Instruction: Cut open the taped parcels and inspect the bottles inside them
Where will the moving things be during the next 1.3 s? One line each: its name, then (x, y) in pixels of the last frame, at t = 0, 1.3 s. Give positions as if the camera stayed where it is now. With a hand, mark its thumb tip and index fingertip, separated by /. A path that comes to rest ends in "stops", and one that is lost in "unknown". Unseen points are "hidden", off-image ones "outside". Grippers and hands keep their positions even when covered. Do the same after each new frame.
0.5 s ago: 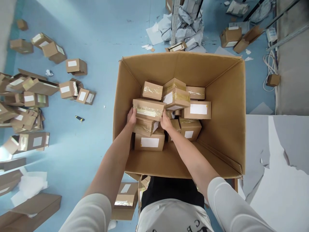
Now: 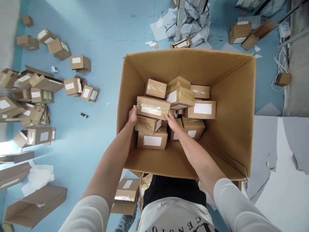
small taped cardboard parcel with white labels: (153, 108) (177, 116)
left hand: (134, 105)/(140, 106) (156, 120)/(156, 110)

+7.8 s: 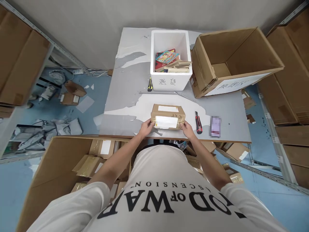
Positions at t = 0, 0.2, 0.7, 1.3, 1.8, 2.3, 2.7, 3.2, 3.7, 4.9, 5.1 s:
right hand: (180, 123)/(178, 123) (180, 119)/(181, 125) (181, 120)/(180, 123) (178, 128)/(179, 123) (180, 119)/(180, 123) (180, 129)/(180, 122) (181, 122)/(180, 124) (181, 117)/(180, 121) (178, 129)/(179, 122) (178, 131)/(179, 122) (177, 128)/(178, 122)

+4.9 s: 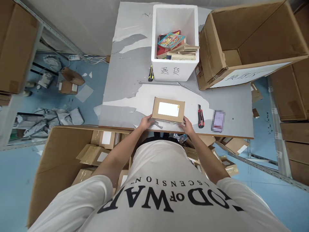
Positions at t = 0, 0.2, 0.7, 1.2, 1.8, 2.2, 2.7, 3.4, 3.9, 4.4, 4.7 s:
red and black utility knife: (201, 117) (201, 117) (201, 117) (200, 112) (175, 99) (166, 106) (172, 110) (199, 118) (193, 121) (198, 123) (201, 124)
left hand: (155, 120)/(154, 115) (155, 117)/(155, 114) (155, 108)/(154, 110) (165, 122)/(168, 116) (166, 124)/(167, 116) (166, 125)/(167, 116) (165, 125)/(167, 116) (168, 121)/(167, 106) (169, 119)/(166, 101) (169, 120)/(166, 101) (168, 117)/(165, 99)
right hand: (179, 124)/(181, 115) (178, 121)/(180, 115) (183, 110)/(182, 116) (195, 111)/(194, 112) (180, 106)/(178, 96) (169, 110)/(159, 106) (178, 112)/(169, 109) (199, 121)/(201, 112) (192, 125)/(193, 116) unknown

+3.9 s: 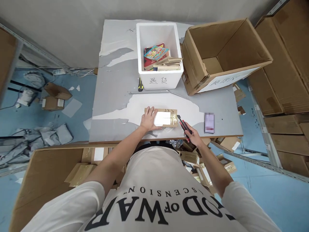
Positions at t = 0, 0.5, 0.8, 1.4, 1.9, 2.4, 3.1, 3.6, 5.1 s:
red and black utility knife: (185, 127) (190, 129) (193, 130) (183, 115) (169, 100) (180, 118) (175, 127) (175, 106) (186, 131)
left hand: (162, 128)/(157, 110) (162, 128)/(158, 110) (161, 126)/(156, 108) (148, 117)/(147, 116) (154, 129)/(151, 130) (150, 114)/(149, 111) (155, 101)/(155, 101) (146, 120)/(144, 122) (160, 127)/(155, 109)

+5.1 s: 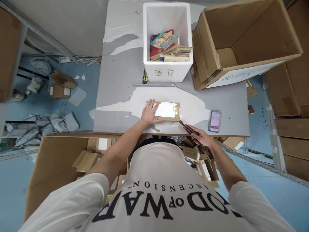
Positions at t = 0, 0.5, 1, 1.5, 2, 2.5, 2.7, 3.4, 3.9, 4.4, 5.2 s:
red and black utility knife: (191, 131) (198, 119) (193, 120) (187, 121) stops
bunch of white packing paper scraps: hidden hidden hidden hidden (157, 112) (157, 112) (157, 112) (157, 112) (157, 112) (158, 110) (122, 117)
left hand: (163, 122)/(159, 103) (163, 118)/(159, 105) (164, 130)/(163, 117) (163, 132)/(163, 117) (162, 130)/(163, 118) (148, 122)/(151, 105) (150, 120)/(152, 105) (159, 120)/(155, 117) (157, 124)/(148, 105) (152, 110)/(155, 113) (119, 116)/(121, 114)
right hand: (190, 134)/(187, 125) (197, 124)/(201, 117) (176, 112)/(178, 102) (167, 107)/(164, 104) (165, 96)/(166, 95) (162, 121)/(163, 113) (164, 121)/(163, 121) (169, 115)/(171, 114) (168, 117)/(169, 109) (169, 113)/(166, 110) (127, 117)/(127, 110)

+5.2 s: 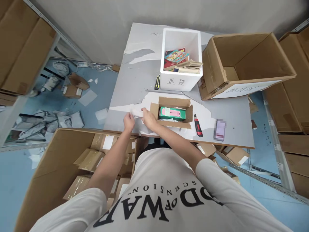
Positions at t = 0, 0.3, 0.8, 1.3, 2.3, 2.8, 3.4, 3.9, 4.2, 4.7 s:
small taped cardboard parcel with white labels: (173, 114) (173, 114) (173, 113) (173, 115) (172, 100) stops
green and white product carton: (172, 114) (172, 114) (172, 113) (173, 114) (180, 124) (173, 127) (172, 126) (175, 126) stops
left hand: (132, 115)/(134, 114) (135, 119)/(134, 116) (158, 122)/(160, 116) (166, 129)/(165, 121) (166, 114)/(166, 106) (171, 134)/(171, 116) (172, 131)/(172, 120) (176, 135)/(174, 125) (173, 134)/(167, 129) (173, 133)/(172, 122)
right hand: (141, 116)/(141, 110) (140, 123)/(137, 111) (166, 115)/(162, 109) (164, 118)/(160, 112) (178, 130)/(183, 125) (172, 133)/(175, 125) (175, 126)/(175, 121) (183, 124)/(178, 122) (179, 126)/(176, 127) (178, 124)/(171, 122)

